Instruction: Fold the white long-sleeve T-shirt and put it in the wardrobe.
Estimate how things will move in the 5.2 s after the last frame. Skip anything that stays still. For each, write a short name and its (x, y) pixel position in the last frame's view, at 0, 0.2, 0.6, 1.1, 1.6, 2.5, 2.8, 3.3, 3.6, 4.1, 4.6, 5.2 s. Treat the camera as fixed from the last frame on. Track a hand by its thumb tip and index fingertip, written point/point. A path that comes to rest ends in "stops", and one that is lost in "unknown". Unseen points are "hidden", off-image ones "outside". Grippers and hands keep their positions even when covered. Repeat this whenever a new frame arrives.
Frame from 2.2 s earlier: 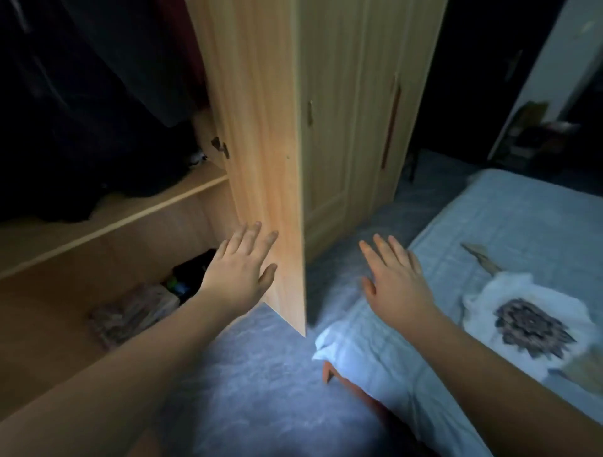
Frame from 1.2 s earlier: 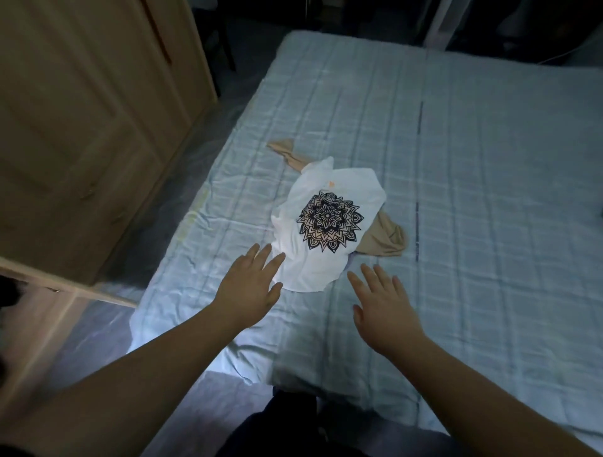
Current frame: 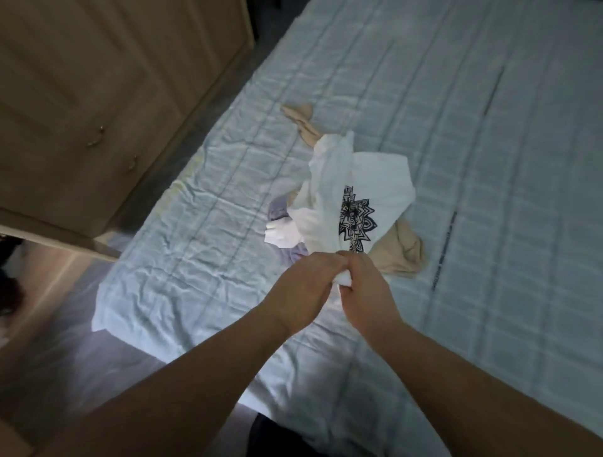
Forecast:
white long-sleeve T-shirt with mandala print: (351, 203) (371, 220) (399, 281) (438, 353) outside outside outside hidden hidden outside (500, 295) (475, 290)
left hand: (329, 280)/(348, 265) (354, 301)/(365, 274) (380, 330)/(374, 279) (348, 266)/(362, 260) unknown
right hand: (345, 277)/(333, 257) (390, 295)/(372, 282) (463, 353)/(449, 336) outside unknown

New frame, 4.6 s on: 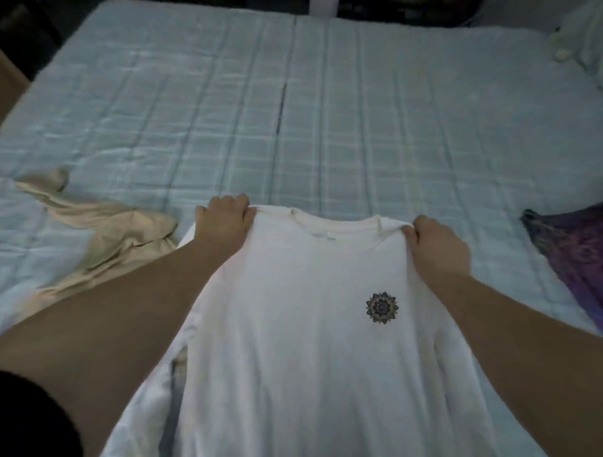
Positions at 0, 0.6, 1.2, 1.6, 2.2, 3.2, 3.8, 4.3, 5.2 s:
white long-sleeve T-shirt with mandala print: (320, 344) (317, 330) (320, 384) (320, 384) (320, 384) (444, 395) (477, 390) (477, 387) (305, 369)
left hand: (251, 209)/(240, 211) (258, 223)/(250, 218) outside outside outside/(399, 435) (581, 395)/(570, 361) (574, 395)/(565, 360) (575, 397)/(564, 360) (229, 337)/(227, 297)
right hand: (410, 222)/(418, 236) (384, 232)/(392, 233) outside outside outside outside outside outside (287, 273)/(288, 272)

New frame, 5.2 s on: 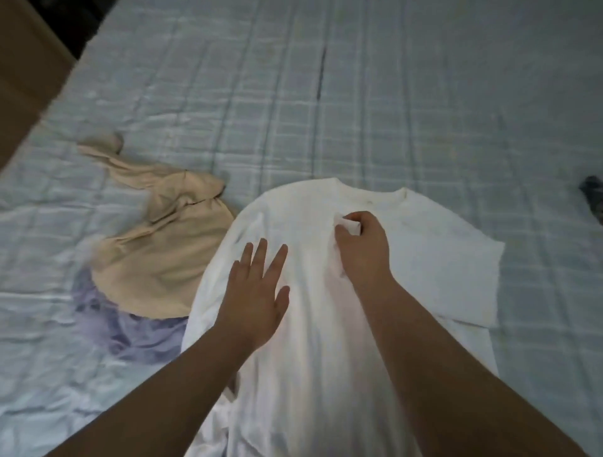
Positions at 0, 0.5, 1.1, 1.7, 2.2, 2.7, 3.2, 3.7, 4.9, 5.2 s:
white long-sleeve T-shirt with mandala print: (349, 325) (335, 318) (298, 339) (267, 335) (240, 327) (266, 304) (338, 311) (382, 319) (370, 357) (390, 408)
left hand: (284, 286)/(280, 250) (192, 338)/(190, 297) (172, 410)/(175, 384) (62, 410)/(63, 391) outside outside (258, 209)/(254, 210) (468, 270)/(469, 265) outside outside
right hand: (341, 227)/(343, 225) (270, 267)/(265, 251) (200, 366)/(182, 350) (163, 370)/(171, 368) (110, 336)/(96, 302) (112, 317)/(108, 281) (312, 311)/(319, 266) (470, 341)/(479, 301) outside outside

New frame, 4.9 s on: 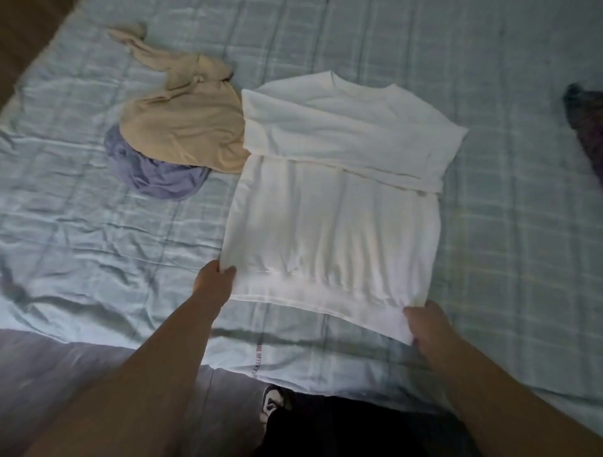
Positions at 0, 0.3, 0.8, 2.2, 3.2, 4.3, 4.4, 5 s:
white long-sleeve T-shirt with mandala print: (337, 203) (341, 211) (342, 285) (352, 192) (351, 179) (281, 170) stops
left hand: (232, 267)/(228, 270) (213, 290)/(215, 285) (177, 377)/(194, 357) (309, 162)/(306, 143) (480, 190)/(456, 166) (233, 154)/(251, 136) (230, 153)/(248, 138) (272, 197)/(278, 177)
right hand: (405, 309)/(408, 311) (437, 321)/(434, 318) (528, 433)/(534, 400) (409, 167)/(413, 152) (449, 236)/(459, 235) (228, 223)/(234, 196) (226, 225)/(228, 197) (298, 209)/(308, 188)

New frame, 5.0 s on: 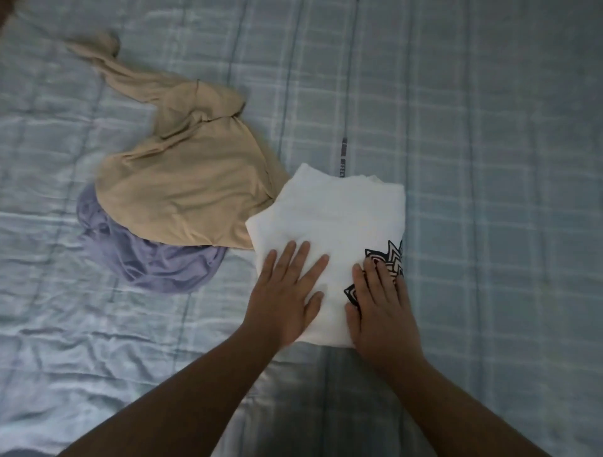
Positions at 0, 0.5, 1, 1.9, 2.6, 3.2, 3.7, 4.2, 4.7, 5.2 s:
white long-sleeve T-shirt with mandala print: (334, 256) (334, 256) (335, 260) (342, 301) (337, 315) (336, 313) (336, 313) (342, 300) outside hidden
left hand: (318, 289)/(321, 257) (329, 224)/(331, 194) (309, 207)/(298, 163) (281, 276)/(301, 262) (305, 290)/(323, 263) (319, 310)/(314, 268) (314, 352)/(331, 318) (279, 333)/(317, 289) outside/(154, 454) unknown
right hand: (353, 304)/(361, 269) (363, 230)/(366, 199) (387, 213)/(407, 181) (424, 297)/(395, 279) (413, 348)/(379, 335) (359, 321)/(360, 281) (388, 364)/(372, 319) (401, 338)/(373, 294) (443, 370)/(429, 402) unknown

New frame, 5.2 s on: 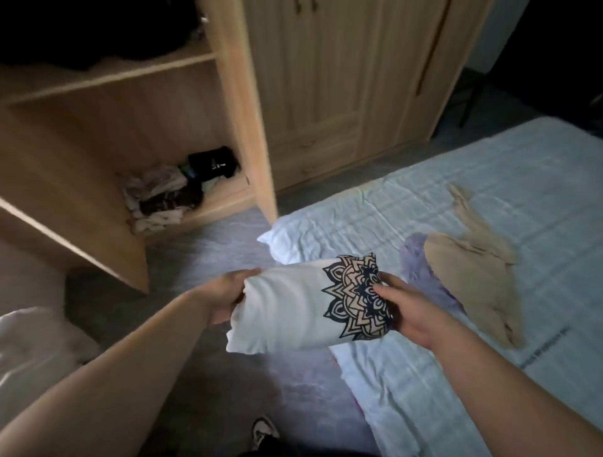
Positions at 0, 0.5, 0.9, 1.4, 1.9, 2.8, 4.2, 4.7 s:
white long-sleeve T-shirt with mandala print: (309, 304) (120, 228) (100, 132) (78, 65) (55, 54) (38, 56) stops
left hand: (259, 268)/(272, 283) (53, 226)/(74, 223) (36, 119)/(47, 125) (26, 47)/(28, 53) (12, 35)/(14, 42) (69, 62)/(67, 54) (79, 69)/(70, 51) (126, 90)/(121, 70)
right hand: (370, 290)/(365, 276) (186, 193)/(176, 185) (154, 108)/(144, 96) (113, 43)/(120, 44) (87, 39)/(90, 36) (66, 52)/(67, 40) (106, 55)/(99, 38) (181, 83)/(180, 61)

